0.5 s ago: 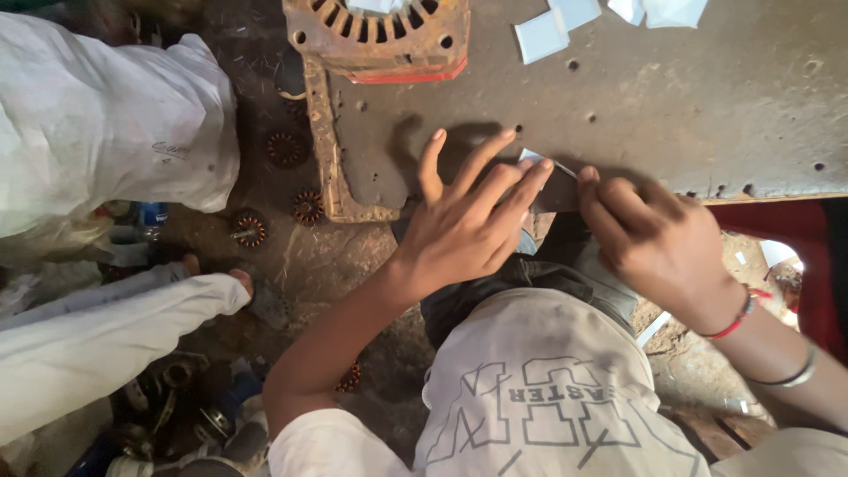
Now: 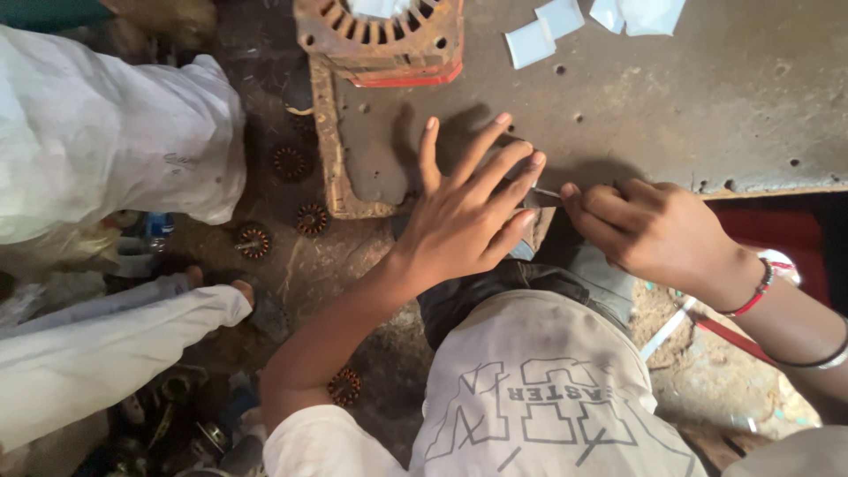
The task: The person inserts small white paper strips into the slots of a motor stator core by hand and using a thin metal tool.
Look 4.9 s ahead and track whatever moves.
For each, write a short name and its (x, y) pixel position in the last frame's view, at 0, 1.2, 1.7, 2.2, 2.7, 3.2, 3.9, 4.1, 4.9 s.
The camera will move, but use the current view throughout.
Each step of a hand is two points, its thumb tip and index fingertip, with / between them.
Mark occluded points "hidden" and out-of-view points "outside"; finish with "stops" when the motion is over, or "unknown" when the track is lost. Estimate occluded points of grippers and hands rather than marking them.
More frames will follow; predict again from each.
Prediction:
thin metal tool: (550, 193) (549, 180) (550, 197) (615, 162) (629, 164) (627, 165) (563, 182) (580, 171) (562, 204)
left hand: (526, 212)/(531, 164) (511, 210)/(529, 183) (525, 209)/(528, 169) (405, 39)/(414, 0) (443, 18)/outside (507, 135)/(512, 104) (519, 208)/(551, 181) (523, 207)/(544, 185) (524, 216)/(544, 180)
right hand: (608, 218)/(569, 187) (609, 228)/(563, 176) (611, 239)/(565, 196) (635, 180)/(623, 163) (641, 180)/(635, 163) (641, 177)/(635, 165) (617, 207)/(585, 183) (631, 208)/(596, 174) (627, 233)/(580, 200)

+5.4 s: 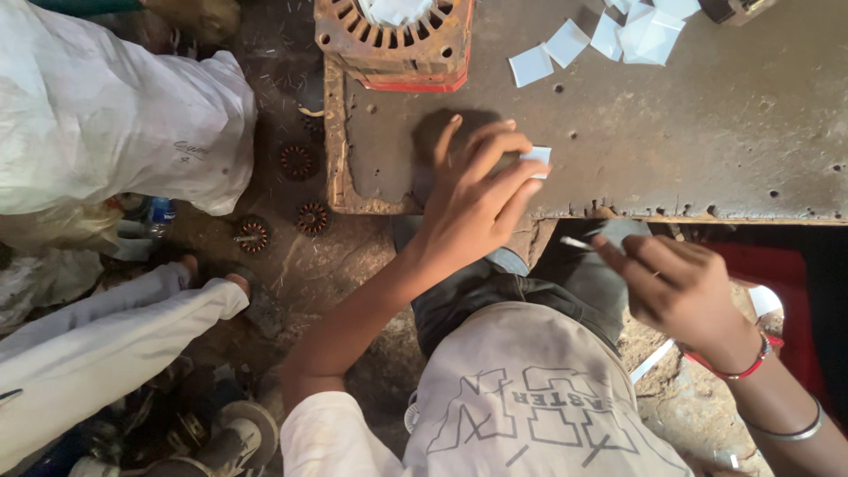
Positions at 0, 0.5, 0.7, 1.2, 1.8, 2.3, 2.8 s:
thin metal tool: (578, 244) (586, 199) (587, 197) (579, 189) (575, 200) (637, 168) (660, 166)
small white paper strip: (537, 162) (548, 172) (548, 175) (554, 185) (550, 175) hidden hidden
left hand: (528, 189)/(544, 178) (530, 189)/(545, 186) (551, 189)/(539, 171) (539, 226)/(558, 197) (539, 218)/(561, 181) (521, 193)/(542, 180) (403, 18)/outside
right hand: (638, 271)/(597, 238) (639, 229)/(606, 199) (634, 230)/(606, 199) (631, 235)/(589, 193) (630, 237)/(586, 196) (654, 193)/(643, 174) (667, 187)/(662, 168)

